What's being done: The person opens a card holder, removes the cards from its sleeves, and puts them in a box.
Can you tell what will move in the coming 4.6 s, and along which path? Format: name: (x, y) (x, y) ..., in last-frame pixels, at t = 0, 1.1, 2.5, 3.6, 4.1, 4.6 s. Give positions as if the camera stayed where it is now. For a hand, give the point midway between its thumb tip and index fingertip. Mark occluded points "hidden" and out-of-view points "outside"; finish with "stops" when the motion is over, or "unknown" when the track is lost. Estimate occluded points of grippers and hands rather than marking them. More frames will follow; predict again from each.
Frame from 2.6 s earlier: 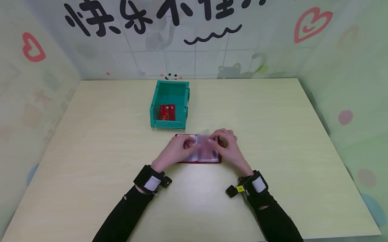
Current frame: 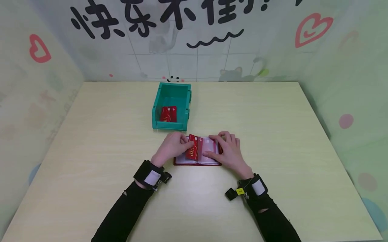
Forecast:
red VIP card: (194, 148) (172, 113) (170, 114) stops
left hand: (187, 144) (171, 113) (178, 118) (193, 147) (184, 145) (191, 147)

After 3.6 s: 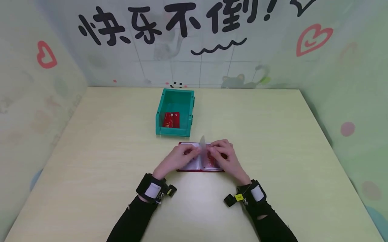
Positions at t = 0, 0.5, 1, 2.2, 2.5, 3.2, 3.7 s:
red VIP card: (211, 158) (211, 158) (211, 158) (184, 150) (173, 127) (173, 116) (173, 119)
left hand: (197, 152) (188, 150) (195, 152) (179, 142) (166, 118) (175, 122) (178, 123)

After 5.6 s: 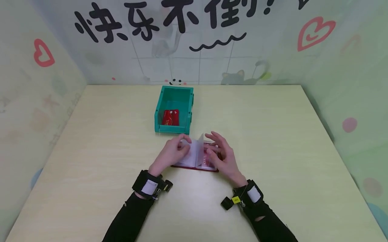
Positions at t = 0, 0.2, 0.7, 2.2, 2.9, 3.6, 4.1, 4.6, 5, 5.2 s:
red VIP card: (208, 156) (208, 156) (208, 156) (194, 153) (172, 116) (172, 115) (172, 114) (171, 117) stops
left hand: (189, 143) (194, 144) (184, 143) (188, 150) (169, 113) (174, 120) (176, 126) (179, 122) (181, 125) (189, 140)
right hand: (206, 142) (202, 146) (206, 150) stops

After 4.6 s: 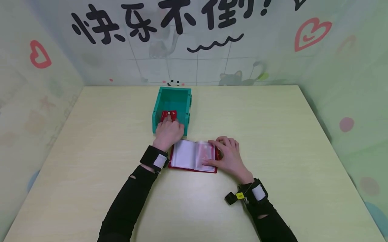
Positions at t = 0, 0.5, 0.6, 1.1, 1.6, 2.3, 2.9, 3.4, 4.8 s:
red VIP card: hidden hidden hidden hidden (204, 156) (204, 156) (202, 156) (199, 156) (170, 113)
left hand: (177, 123) (179, 126) (187, 141) (194, 143) (183, 141) (193, 149) (191, 151) (191, 152) (166, 111)

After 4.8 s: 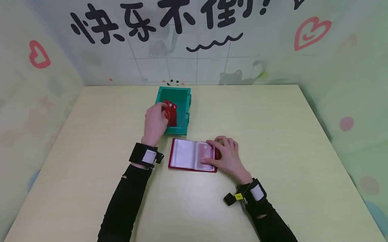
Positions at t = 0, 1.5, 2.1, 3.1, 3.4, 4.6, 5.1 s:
left hand: (166, 110) (175, 123) (187, 137) (193, 147) (191, 147) (193, 149) (193, 149)
right hand: (202, 151) (202, 151) (202, 151) (197, 148) (193, 152) (204, 149) (203, 149)

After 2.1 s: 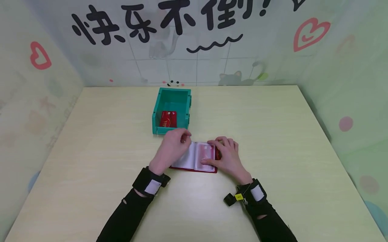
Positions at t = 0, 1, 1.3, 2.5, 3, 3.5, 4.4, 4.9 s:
red VIP card: hidden hidden hidden (204, 156) (204, 157) (203, 156) (193, 154) (176, 134)
left hand: (188, 137) (193, 148) (191, 147) (193, 149) (193, 150) (192, 151) (186, 148) (169, 128)
right hand: (203, 151) (197, 149) (193, 152) (204, 150) stops

